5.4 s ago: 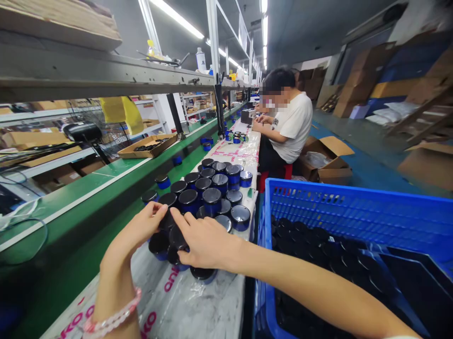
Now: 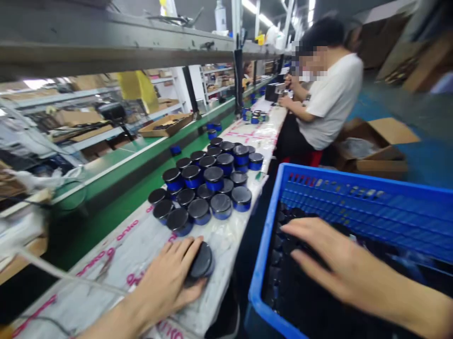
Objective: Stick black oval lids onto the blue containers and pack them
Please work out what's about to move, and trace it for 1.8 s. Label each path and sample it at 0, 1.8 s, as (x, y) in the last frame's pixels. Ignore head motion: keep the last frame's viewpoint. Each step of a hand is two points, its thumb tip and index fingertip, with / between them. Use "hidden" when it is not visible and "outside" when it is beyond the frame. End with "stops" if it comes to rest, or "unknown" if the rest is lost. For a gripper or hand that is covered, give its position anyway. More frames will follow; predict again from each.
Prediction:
blue container with black top: (200, 263) (182, 223)
left hand: (201, 280)/(203, 237) (187, 232)/(178, 213)
right hand: (301, 252)/(284, 231) (452, 294)/(439, 290)

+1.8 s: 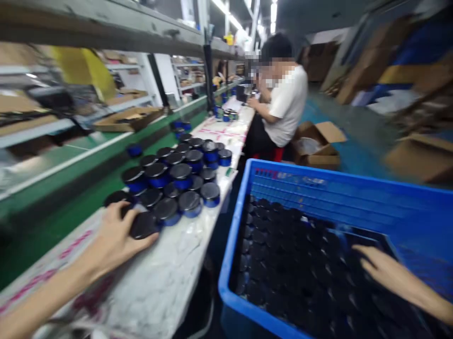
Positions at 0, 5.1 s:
left hand: (150, 236)/(138, 217) (205, 265)/(212, 269)

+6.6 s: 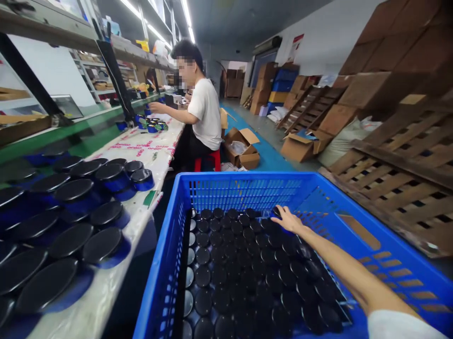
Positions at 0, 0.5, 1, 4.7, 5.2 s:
right hand: (273, 216)/(275, 208) (266, 217)/(268, 216) (232, 220)/(232, 216) outside outside

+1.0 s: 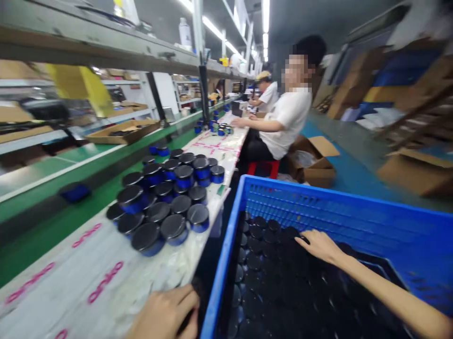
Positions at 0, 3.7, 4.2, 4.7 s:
pair of blue containers with black tops: hidden (135, 161) (112, 173) (95, 277)
right hand: (295, 237)/(294, 233) (126, 154)/(131, 152) (106, 172)/(110, 168) (124, 289)/(85, 294)

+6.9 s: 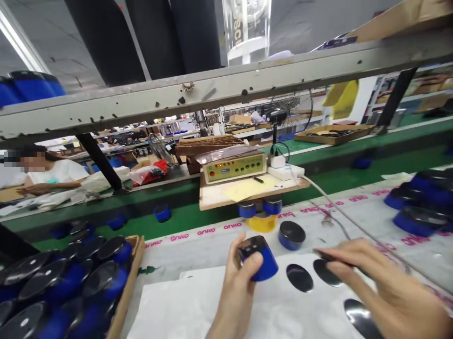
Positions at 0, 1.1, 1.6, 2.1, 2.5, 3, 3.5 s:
blue container with black top: (258, 258) (357, 315) (335, 293) (321, 278) (253, 239) (259, 240) (259, 240)
blue container with black top: (291, 235) (291, 235) (291, 235) (291, 235) (291, 235) (342, 277) (302, 299)
black charging cable: (324, 255) (368, 254) (364, 244) (361, 235) (359, 230) (367, 242) (350, 238)
left hand: (256, 251)/(246, 236) (382, 325)/(305, 271) unknown
right hand: (329, 262)/(313, 253) (371, 303)/(358, 313) unknown

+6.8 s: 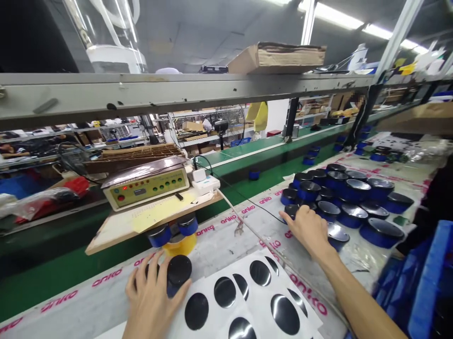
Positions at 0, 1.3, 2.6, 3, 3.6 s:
blue container with black top: (177, 274) (160, 277) (160, 277) (160, 277) hidden
blue container with black top: (292, 213) outside hidden (175, 316) (200, 253)
black charging cable: (276, 218) (213, 270) (203, 276) (228, 270) (300, 230)
left hand: (182, 277)/(171, 260) (134, 312)/(169, 286) unknown
right hand: (285, 210)/(299, 212) (187, 323)/outside (205, 306)/(196, 329) (216, 310)/(208, 319) (313, 224)/(327, 225)

